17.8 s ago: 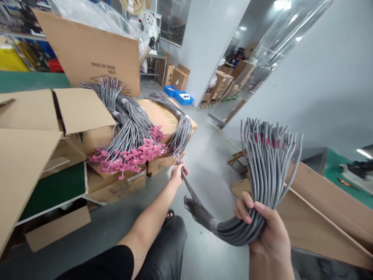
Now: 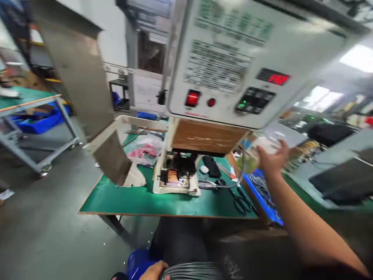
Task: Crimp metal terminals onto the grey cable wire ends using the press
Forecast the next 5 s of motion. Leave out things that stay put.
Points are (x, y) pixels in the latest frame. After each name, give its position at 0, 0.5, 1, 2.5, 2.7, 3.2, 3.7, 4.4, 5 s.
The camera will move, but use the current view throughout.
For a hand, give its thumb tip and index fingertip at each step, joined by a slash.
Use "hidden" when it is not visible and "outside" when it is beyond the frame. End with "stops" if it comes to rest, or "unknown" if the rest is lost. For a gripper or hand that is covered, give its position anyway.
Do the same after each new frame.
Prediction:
bundle of grey cables: hidden hidden (201, 255) outside outside outside outside outside outside
plastic tea bottle: (256, 154) (223, 143) (214, 143) stops
right hand: (264, 141)/(274, 137) (229, 136)/(239, 131) (230, 140)/(236, 132) outside/(225, 274) outside (196, 275)/(190, 273) (185, 277)/(183, 278) outside outside

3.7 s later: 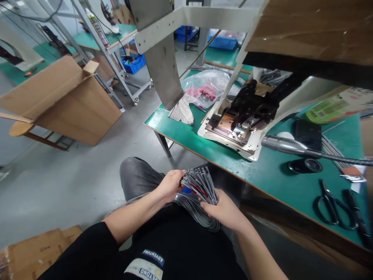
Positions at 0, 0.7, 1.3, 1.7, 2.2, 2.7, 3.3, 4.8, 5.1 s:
bundle of grey cables: (195, 208) (196, 208) (200, 209) (214, 218) (239, 238) (248, 238) (228, 229) (222, 227) (221, 224)
handful of grey sheath offcuts: hidden hidden (182, 169) (199, 177) outside hidden hidden hidden hidden
left hand: (186, 169)/(181, 181) (191, 172)/(186, 183) (183, 161)/(176, 176) (202, 167)/(192, 178) outside outside (295, 251)/(294, 213) (276, 211)/(250, 206) (279, 203)/(255, 207)
right hand: (202, 203)/(200, 202) (207, 212)/(203, 207) (216, 220)/(213, 213) (236, 220)/(233, 216) (257, 231)/(253, 225) (259, 231)/(254, 224) (248, 241)/(249, 235) (234, 240)/(235, 237) (234, 244)/(236, 240)

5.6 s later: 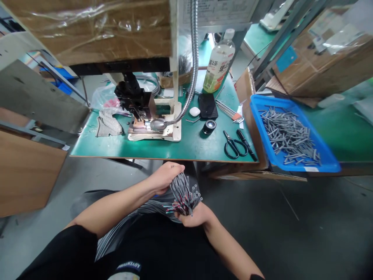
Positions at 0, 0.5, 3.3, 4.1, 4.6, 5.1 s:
bundle of grey cables: (159, 208) (163, 207) (134, 226) (155, 207) (148, 208) (149, 207)
handful of grey sheath offcuts: (180, 184) (186, 160) hidden hidden hidden hidden
left hand: (186, 165)/(176, 176) (193, 141)/(184, 155) (196, 198)/(186, 190) (190, 176)/(172, 186) (176, 196)/(158, 195) unknown

